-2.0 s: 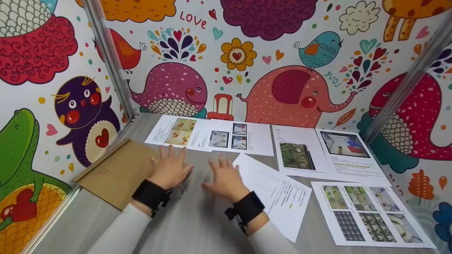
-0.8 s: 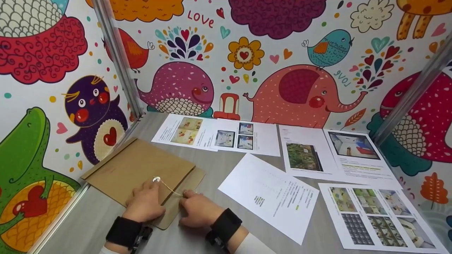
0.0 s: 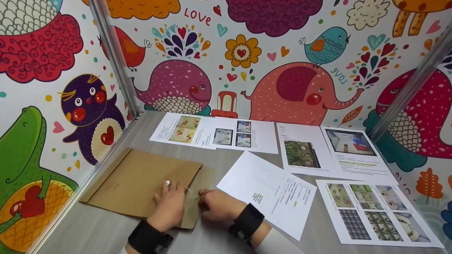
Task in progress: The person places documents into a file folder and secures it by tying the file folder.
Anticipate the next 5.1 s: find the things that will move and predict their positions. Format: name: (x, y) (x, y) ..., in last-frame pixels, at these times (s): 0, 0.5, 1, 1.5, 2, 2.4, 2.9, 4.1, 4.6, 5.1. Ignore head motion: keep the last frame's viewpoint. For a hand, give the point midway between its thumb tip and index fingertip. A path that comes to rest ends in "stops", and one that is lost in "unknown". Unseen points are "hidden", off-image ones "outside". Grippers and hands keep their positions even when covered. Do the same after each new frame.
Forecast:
brown string-tie file folder: (146, 186) (149, 185) (151, 176) (150, 175) (146, 176) (144, 176) (143, 176) (143, 180) stops
left hand: (178, 196) (177, 195) (170, 184) (167, 181) (165, 182) (165, 182) (164, 180) (175, 185) (204, 183) (234, 173)
right hand: (203, 213) (205, 208) (200, 214) (198, 211) (202, 213) (218, 229) (218, 217) (189, 212) (239, 169) (288, 179)

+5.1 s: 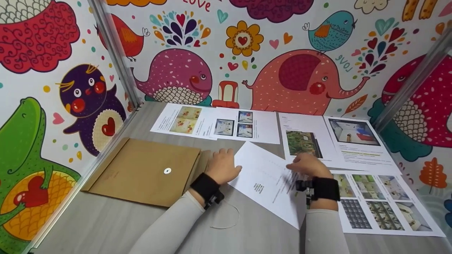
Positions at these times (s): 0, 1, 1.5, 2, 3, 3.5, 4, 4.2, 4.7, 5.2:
white sheet with printed text: (268, 181) (263, 183) (261, 181) (259, 183) (257, 171) (247, 148) (247, 144) (249, 144) (253, 146) (248, 151)
left hand: (235, 163) (235, 173) (236, 173) (236, 174) (229, 150) (212, 137) (208, 136) (200, 140) (192, 172) (190, 164)
right hand: (290, 169) (294, 172) (284, 170) (270, 170) (283, 158) (283, 150) (281, 150) (283, 150) (285, 150) (278, 152)

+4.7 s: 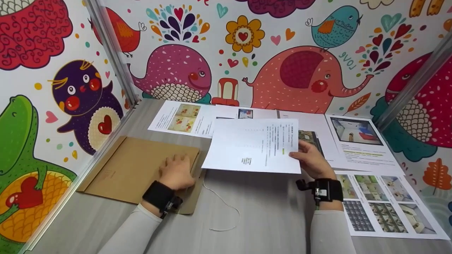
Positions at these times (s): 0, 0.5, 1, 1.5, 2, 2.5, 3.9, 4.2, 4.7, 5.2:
brown string-tie file folder: (143, 171) (145, 168) (146, 165) (151, 162) (150, 161) (156, 163) (176, 170) (171, 168) (155, 168) (152, 169)
white sheet with printed text: (253, 145) (248, 151) (243, 157) (239, 154) (225, 155) (207, 162) hidden hidden hidden hidden
left hand: (190, 172) (188, 164) (187, 151) (193, 147) (191, 144) (197, 147) (216, 158) (210, 157) (202, 165) (211, 153)
right hand: (286, 150) (279, 152) (275, 156) (274, 151) (261, 151) (239, 159) (215, 170) (216, 169) (232, 165) (241, 159)

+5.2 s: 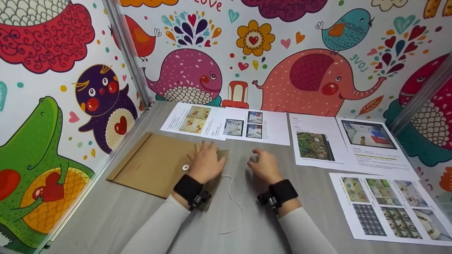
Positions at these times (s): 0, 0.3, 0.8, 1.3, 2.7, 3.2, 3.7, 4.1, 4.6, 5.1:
sheet with six photos: (386, 207) (386, 207) (386, 207) (386, 207) (382, 206) (378, 210) (376, 199) (353, 154) (278, 150) (264, 163)
left hand: (221, 153) (242, 151) (287, 154) (343, 186) (351, 202) (347, 199) (330, 183) (269, 148) (203, 159) (206, 174)
right hand: (250, 160) (268, 156) (316, 157) (389, 177) (419, 196) (425, 205) (423, 186) (401, 155) (320, 155) (301, 162)

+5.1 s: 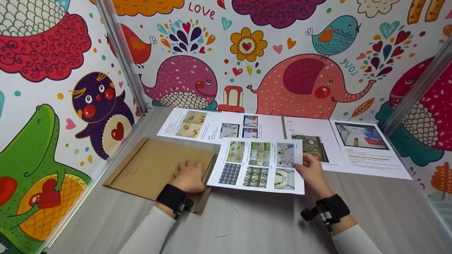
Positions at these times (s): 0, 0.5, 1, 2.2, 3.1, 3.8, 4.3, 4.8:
brown string-tie file folder: (162, 173) (166, 171) (177, 169) (183, 169) (182, 167) (183, 167) (192, 173) (183, 172)
sheet with six photos: (258, 166) (256, 172) (258, 173) (243, 171) (223, 168) (221, 168) (234, 163) hidden
left hand: (202, 178) (205, 168) (215, 160) (221, 159) (215, 155) (218, 156) (228, 162) (219, 165)
right hand: (295, 164) (293, 165) (295, 164) (279, 163) (248, 163) (241, 165) (233, 171) (245, 165)

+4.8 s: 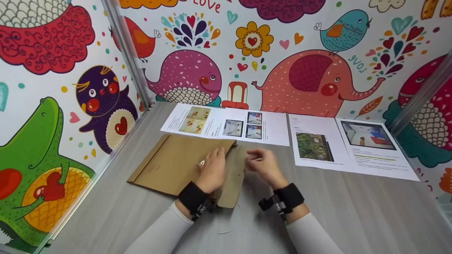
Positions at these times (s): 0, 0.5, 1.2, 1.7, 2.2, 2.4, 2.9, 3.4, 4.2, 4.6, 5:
sheet with green tree photo: (314, 141) (314, 141) (314, 141) (308, 150) (300, 155) (296, 153) (292, 151) (301, 151) (277, 154) (275, 154) (286, 145)
left hand: (222, 161) (230, 175) (267, 163) (279, 169) (281, 164) (281, 164) (283, 160) (276, 151) (249, 143) (237, 137) (226, 168)
right hand: (249, 162) (268, 160) (302, 156) (310, 164) (315, 167) (314, 165) (302, 168) (310, 157) (311, 151) (307, 154) (316, 151)

